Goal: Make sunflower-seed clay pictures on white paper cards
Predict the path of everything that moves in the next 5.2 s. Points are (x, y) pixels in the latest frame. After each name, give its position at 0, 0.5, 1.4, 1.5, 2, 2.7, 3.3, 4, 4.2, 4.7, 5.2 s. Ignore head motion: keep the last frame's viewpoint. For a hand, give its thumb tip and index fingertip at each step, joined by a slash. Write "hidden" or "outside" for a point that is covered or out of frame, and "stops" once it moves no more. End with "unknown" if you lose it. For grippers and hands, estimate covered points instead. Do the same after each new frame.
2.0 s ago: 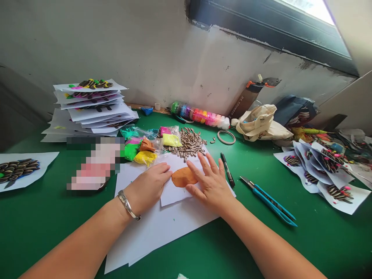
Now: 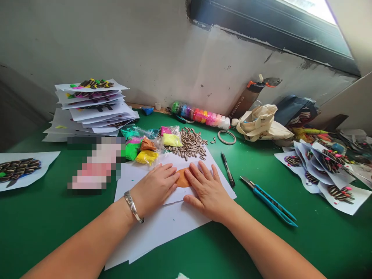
left hand: (177, 184)/(182, 177) (174, 182)/(179, 170) (175, 189)/(178, 170) (175, 189)/(177, 171) (174, 189)/(177, 170) (175, 190)/(177, 171) (173, 190)/(176, 171) (173, 188)/(178, 171) (173, 189)/(176, 171) (174, 189)/(178, 172) (175, 189)/(178, 173)
right hand: (185, 199)/(185, 172) (180, 209)/(180, 175) (175, 212)/(176, 176) (175, 211)/(176, 175) (173, 208)/(174, 174) (181, 194)/(186, 168) (195, 185)/(200, 161) (193, 187)/(194, 167) (195, 180)/(195, 162) (188, 187)/(185, 169) (189, 186)/(187, 167)

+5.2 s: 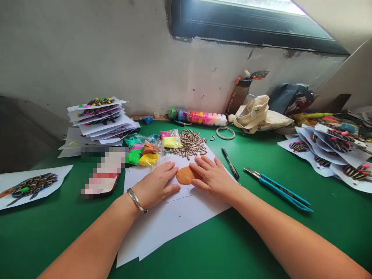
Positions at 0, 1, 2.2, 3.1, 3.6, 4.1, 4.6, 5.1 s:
left hand: (179, 186)/(181, 171) (180, 188)/(183, 171) (179, 189)/(180, 170) (186, 192)/(183, 169) (185, 194)/(182, 166) (186, 193)/(182, 167) (182, 193)/(178, 170) (182, 194)/(177, 169)
right hand: (192, 182)/(190, 165) (203, 181)/(199, 165) (203, 189)/(201, 167) (201, 189)/(201, 167) (194, 184)/(190, 162) (193, 183)/(186, 167) (194, 180)/(188, 169) (181, 187)/(177, 172)

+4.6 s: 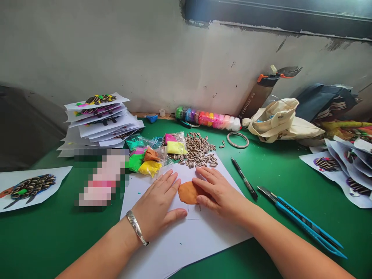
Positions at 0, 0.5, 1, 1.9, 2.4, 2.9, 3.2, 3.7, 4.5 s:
right hand: (198, 197)/(192, 182) (183, 204)/(179, 185) (182, 204)/(178, 192) (190, 200)/(186, 182) (195, 199)/(190, 182) (203, 201)/(198, 182) (204, 200)/(199, 185) (203, 207)/(195, 183) (202, 221)/(193, 199)

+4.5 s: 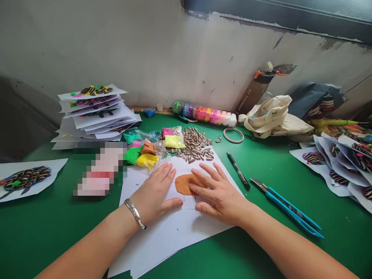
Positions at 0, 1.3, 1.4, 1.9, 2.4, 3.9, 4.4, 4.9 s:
right hand: (198, 209)/(190, 189) (200, 227)/(186, 194) (201, 226)/(187, 193) (201, 220)/(192, 184) (197, 211)/(194, 177) (188, 210)/(184, 181) (206, 155)/(199, 153) (205, 155)/(200, 157)

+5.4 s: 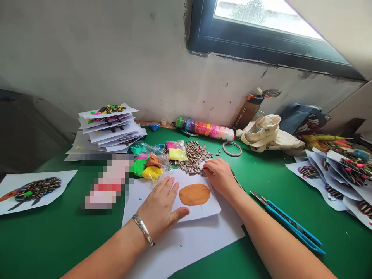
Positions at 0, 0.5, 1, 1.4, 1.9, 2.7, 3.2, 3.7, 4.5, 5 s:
bag of pale yellow clay: (177, 154) (176, 156) (175, 156) (179, 175) (182, 177) (178, 176) (177, 177) (177, 178) (178, 178) (176, 174)
left hand: (188, 212)/(179, 185) (180, 200)/(181, 183) (173, 196)/(180, 186) (180, 181)/(169, 156) (186, 172)/(177, 168) (182, 177)/(175, 169) (182, 176)/(177, 171) (182, 175)/(176, 173) (181, 174)/(177, 172) (178, 170)/(173, 169)
right hand: (207, 168)/(203, 170) (185, 155)/(181, 155) (182, 153)/(178, 153) (185, 171)/(183, 170) (194, 175)/(193, 182) (196, 173)/(195, 170) (187, 186)/(189, 181) (191, 187)/(190, 184) (191, 183)/(199, 186) (192, 177)/(189, 178)

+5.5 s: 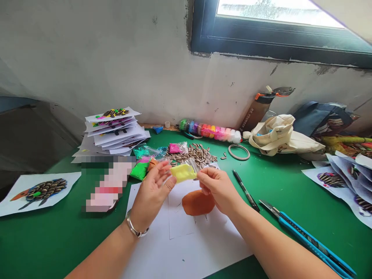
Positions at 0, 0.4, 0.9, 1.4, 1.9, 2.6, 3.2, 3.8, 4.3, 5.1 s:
bag of pale yellow clay: (183, 172) (183, 161) stops
tiny pinch of yellow clay: (197, 177) (202, 186) (211, 199) hidden hidden hidden hidden hidden hidden (188, 197)
left hand: (178, 177)/(170, 162) (182, 183)/(185, 183) (182, 180)/(188, 189) (186, 183)/(195, 195) (190, 190)/(198, 201) (195, 200)/(204, 211) (194, 198)/(205, 207) (191, 195)/(199, 198) (195, 196)/(198, 198) (196, 198)/(193, 208)
right hand: (198, 176)/(199, 181) (201, 172)/(204, 184) (191, 193)/(191, 202) (192, 196)/(187, 199) (191, 195)/(182, 190) (186, 199)/(182, 207) (186, 200)/(181, 209) (192, 195)/(190, 196) (188, 191)/(188, 197) (189, 191)/(192, 200)

